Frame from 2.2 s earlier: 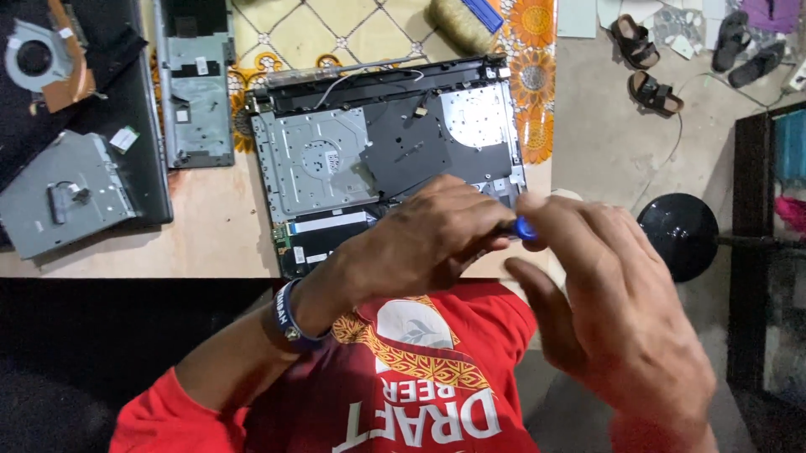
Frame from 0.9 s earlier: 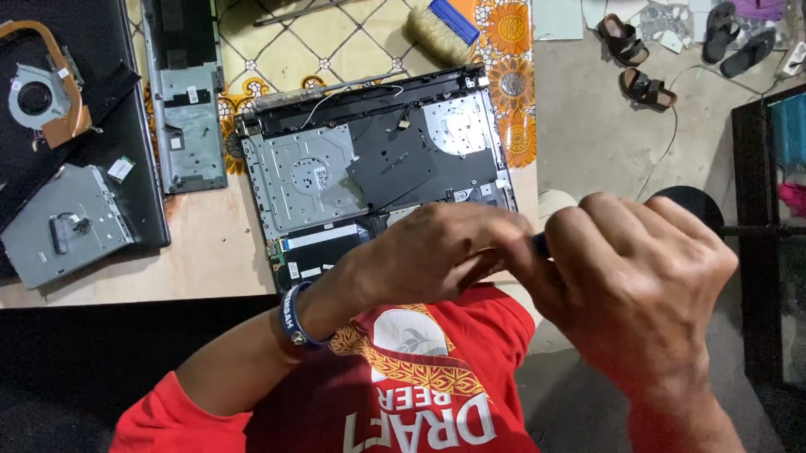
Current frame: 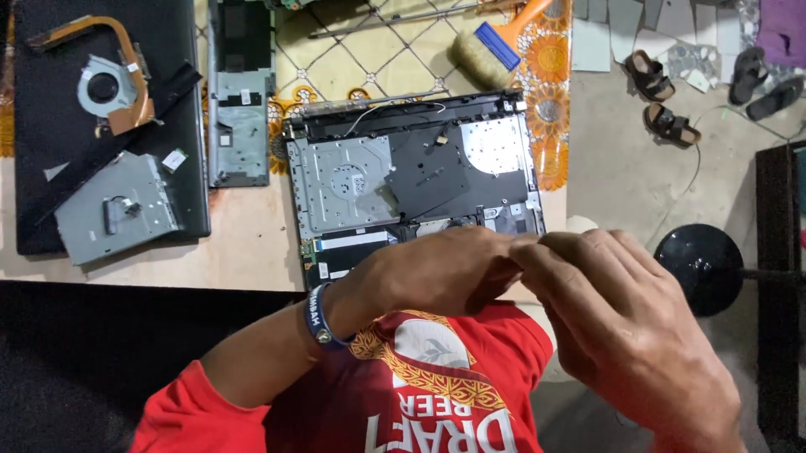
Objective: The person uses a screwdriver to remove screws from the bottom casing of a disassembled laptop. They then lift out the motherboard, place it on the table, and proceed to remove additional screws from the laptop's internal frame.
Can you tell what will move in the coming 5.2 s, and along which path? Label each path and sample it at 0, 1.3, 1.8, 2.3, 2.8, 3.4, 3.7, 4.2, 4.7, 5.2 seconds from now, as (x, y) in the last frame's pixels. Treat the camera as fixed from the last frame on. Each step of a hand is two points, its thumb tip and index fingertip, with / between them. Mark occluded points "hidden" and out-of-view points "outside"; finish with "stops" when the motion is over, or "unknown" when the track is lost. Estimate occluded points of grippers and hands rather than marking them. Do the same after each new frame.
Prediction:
blue and black screwdriver: hidden (599, 321) (584, 326) (583, 322) (580, 325) (560, 315) (559, 308) (553, 312) (554, 329) (571, 345)
black plastic insulating sheet: (427, 180) (441, 240) (440, 240) (453, 238) stops
left hand: (505, 294)/(530, 281) (418, 265)/(415, 258) (419, 265)/(418, 251) (438, 273)/(442, 248) (438, 273)/(454, 246) (436, 276)/(449, 251) (437, 274)/(447, 245) (444, 250)/(444, 243) (443, 241)/(446, 233) (442, 254)/(445, 246)
right hand: (536, 276)/(522, 241) (482, 266)/(477, 243) (481, 268)/(474, 245) (480, 268)/(475, 243) (491, 269)/(478, 257) (465, 274)/(456, 268) (461, 272)/(456, 270) (473, 267)/(468, 262) (464, 280)/(460, 268) (482, 292)/(478, 280)

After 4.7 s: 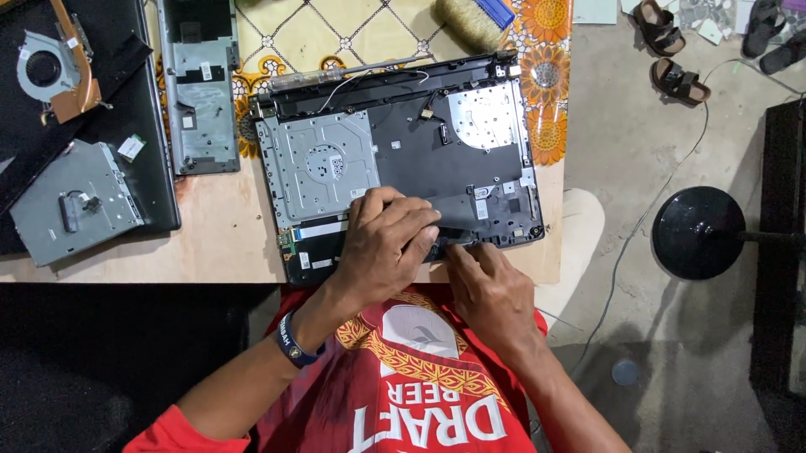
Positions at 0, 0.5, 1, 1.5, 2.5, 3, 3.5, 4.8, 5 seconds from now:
blue and black screwdriver: (552, 317) (570, 332) (550, 322) (542, 312) (548, 318) (574, 337) (579, 329) (576, 309) (569, 307)
black plastic insulating sheet: (451, 216) (450, 219) (449, 219) (449, 221) (447, 220) (452, 218) (451, 221) (429, 224) (429, 225)
left hand: (433, 227)/(437, 217) (432, 241)/(436, 231) (430, 237)/(432, 225) (432, 259)/(430, 230) (435, 264)/(434, 242) (446, 260)/(451, 240) (446, 263)/(452, 241) (407, 266)/(406, 232) (383, 244)/(391, 222)
right hand: (457, 266)/(453, 253) (476, 277)/(472, 265) (447, 259)/(447, 249) (452, 265)/(448, 257) (456, 269)/(446, 254) (496, 264)/(488, 249) (483, 265)/(473, 246) (464, 258)/(459, 227) (458, 248)/(460, 226)

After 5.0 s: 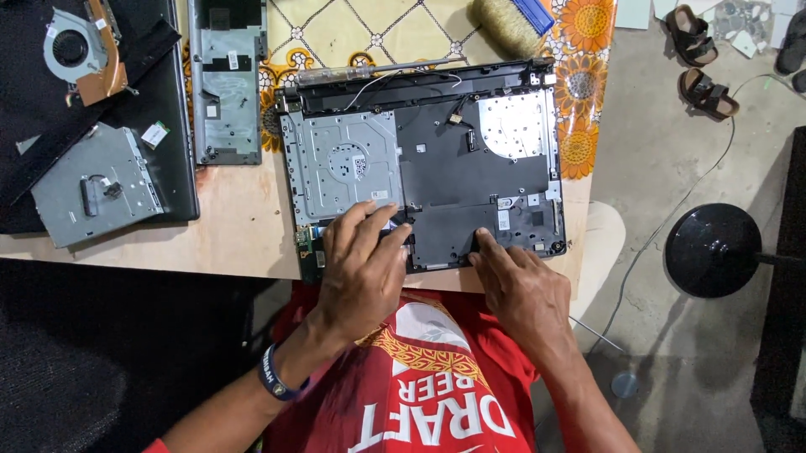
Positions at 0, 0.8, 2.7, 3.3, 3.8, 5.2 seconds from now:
blue and black screwdriver: (589, 330) (590, 319) (689, 22) (404, 18) (416, 33) (419, 34)
left hand: (402, 251)/(412, 229) (422, 258)/(415, 217) (458, 274)/(459, 225) (448, 282)/(454, 218) (443, 282)/(448, 222) (437, 283)/(444, 209)
right hand: (477, 260)/(480, 237) (476, 254)/(474, 228) outside outside outside/(454, 2) outside

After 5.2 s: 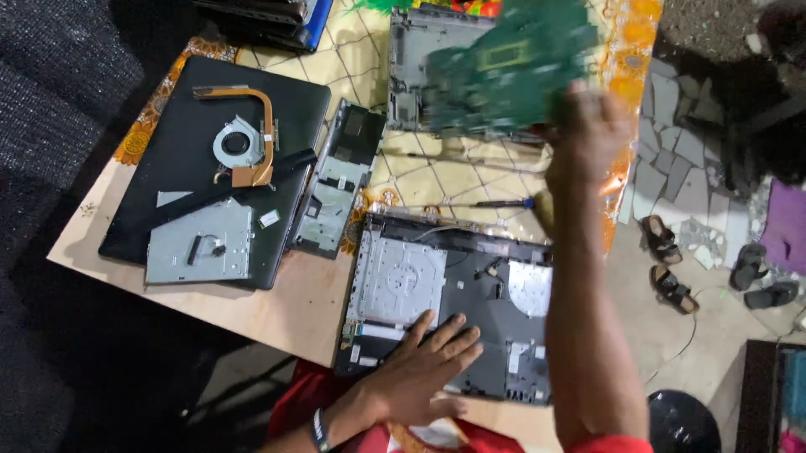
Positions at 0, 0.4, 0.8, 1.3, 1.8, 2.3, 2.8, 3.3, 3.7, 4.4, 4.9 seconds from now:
green laptop motherboard: (510, 69) (483, 217) (458, 358) (377, 316) (435, 318) (410, 311) (390, 289) (460, 322) (460, 324) stops
left hand: (467, 404)/(482, 341) (474, 394)/(480, 329) (424, 392)/(401, 414) (347, 319)/(346, 293) (404, 307)/(384, 289) (378, 290)/(363, 285) (350, 278)/(347, 283) (426, 307)/(410, 284) (434, 316)/(414, 286) (427, 321)/(403, 287) (423, 328)/(402, 290)

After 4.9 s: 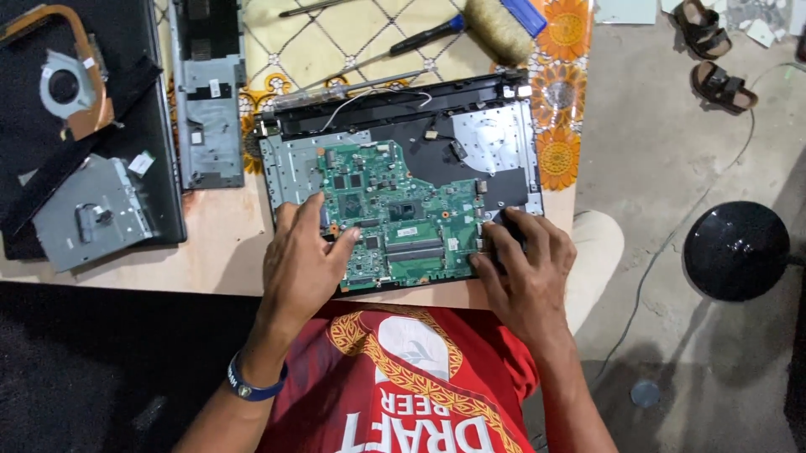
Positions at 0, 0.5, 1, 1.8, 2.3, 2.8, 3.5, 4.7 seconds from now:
green laptop motherboard: (399, 220) (399, 216) (399, 217) (408, 218) (409, 214) (410, 212) (396, 218) (398, 203)
left hand: (351, 232)/(320, 197) (353, 236)/(318, 194) (359, 242)/(317, 193) (376, 286)/(338, 219) (377, 289)/(345, 228) (378, 284)/(347, 228) (356, 276)/(341, 223) (353, 259)/(351, 221)
right hand: (474, 256)/(485, 227) (472, 253)/(484, 224) (473, 251)/(486, 222) (485, 248)/(494, 224) (489, 247)/(499, 221) (489, 245)/(499, 222) (481, 244)/(486, 219) (473, 239)/(487, 206)

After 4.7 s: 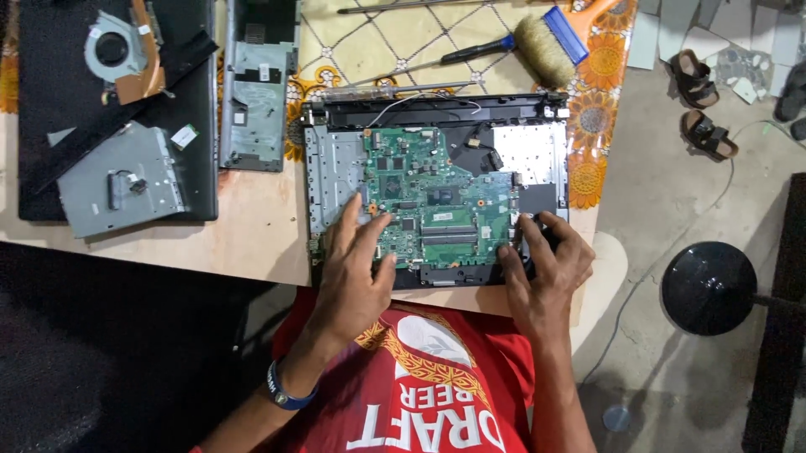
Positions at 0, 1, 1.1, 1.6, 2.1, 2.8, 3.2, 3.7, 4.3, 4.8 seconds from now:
green laptop motherboard: (437, 205) (443, 202) (444, 201) (452, 197) (456, 199) (448, 202) (457, 197) (458, 197) (463, 197) (465, 197)
left hand: (388, 255)/(391, 217) (392, 265)/(389, 223) (387, 265)/(388, 224) (404, 280)/(400, 230) (399, 287)/(404, 246) (399, 268)/(401, 233) (404, 265)/(409, 227) (403, 261)/(405, 226) (406, 262)/(411, 227) (405, 255)/(404, 227)
right hand: (504, 247)/(521, 216) (515, 248)/(528, 221) (515, 249)/(530, 221) (523, 251)/(532, 224) (527, 257)/(535, 226) (525, 252)/(535, 225) (530, 247)/(542, 224) (536, 244)/(546, 220) (538, 240)/(549, 215) (527, 248)/(551, 221)

